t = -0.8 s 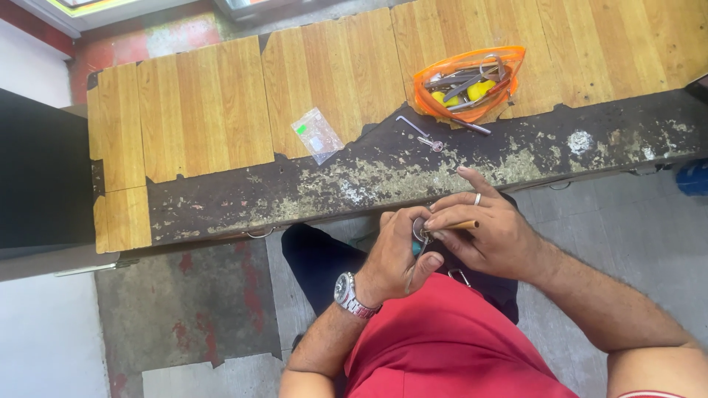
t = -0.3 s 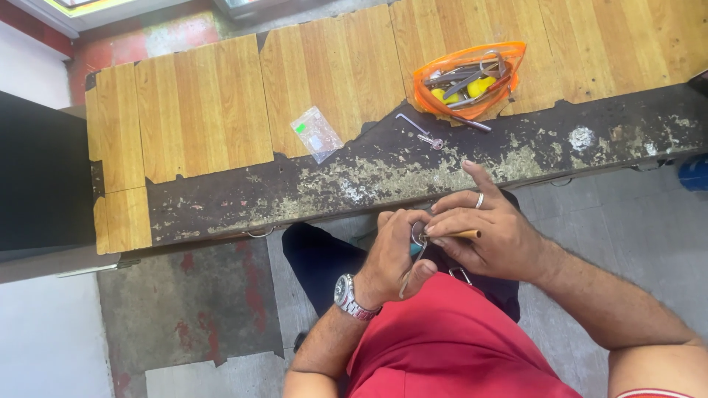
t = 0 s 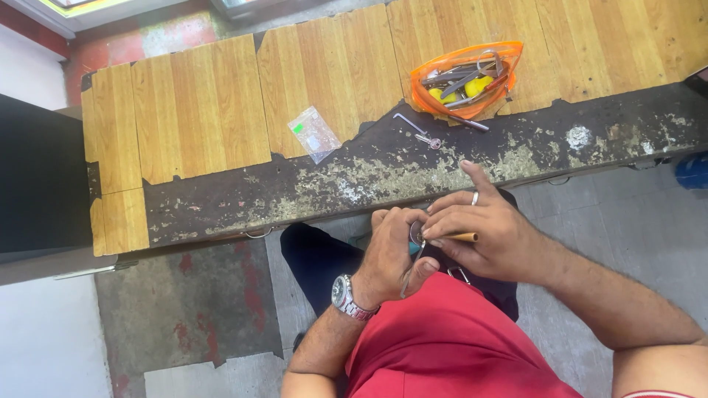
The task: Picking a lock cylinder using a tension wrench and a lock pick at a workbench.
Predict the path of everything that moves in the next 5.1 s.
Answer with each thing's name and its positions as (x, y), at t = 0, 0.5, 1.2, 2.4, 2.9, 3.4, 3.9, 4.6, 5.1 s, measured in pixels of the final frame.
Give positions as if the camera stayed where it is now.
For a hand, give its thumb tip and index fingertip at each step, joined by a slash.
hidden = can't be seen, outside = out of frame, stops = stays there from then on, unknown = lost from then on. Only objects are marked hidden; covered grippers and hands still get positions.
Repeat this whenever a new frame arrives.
lock pick with wooden handle: (456, 237) (455, 241) (581, 194) (464, 242) (463, 241) (464, 241) (458, 243) (468, 233) (477, 238)
thin metal tension wrench: (412, 268) (409, 268) (402, 279) (411, 273) (409, 275) (411, 274) (410, 271) (391, 268) (391, 267)
left hand: (436, 271)/(429, 221) (435, 262)/(427, 218) (422, 266)/(429, 233) (429, 283)/(430, 230) (428, 284)/(429, 230) (430, 282)/(429, 229) (434, 278)/(426, 223) (400, 268)/(416, 222) (388, 277)/(412, 230)
right hand: (432, 237)/(432, 237) (429, 238)/(423, 237) (544, 193)/(556, 188) (444, 243)/(433, 240) (445, 245)/(436, 242) (442, 244)/(433, 243) (440, 244)/(433, 240) (463, 228)/(434, 229) (460, 237)/(434, 236)

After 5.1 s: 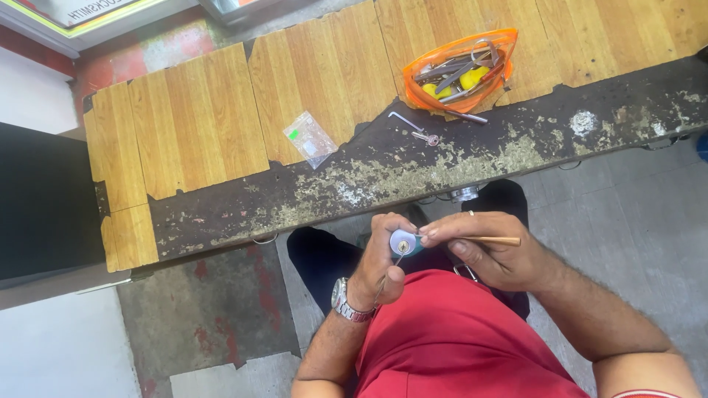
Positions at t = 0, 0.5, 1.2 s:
lock pick with wooden handle: (473, 239) (466, 239) (452, 243)
left hand: (386, 282)/(411, 231) (390, 281)/(413, 227) (418, 276)/(414, 221)
right hand: (456, 239)/(430, 239) (444, 240)/(424, 241) (430, 240)/(419, 240)

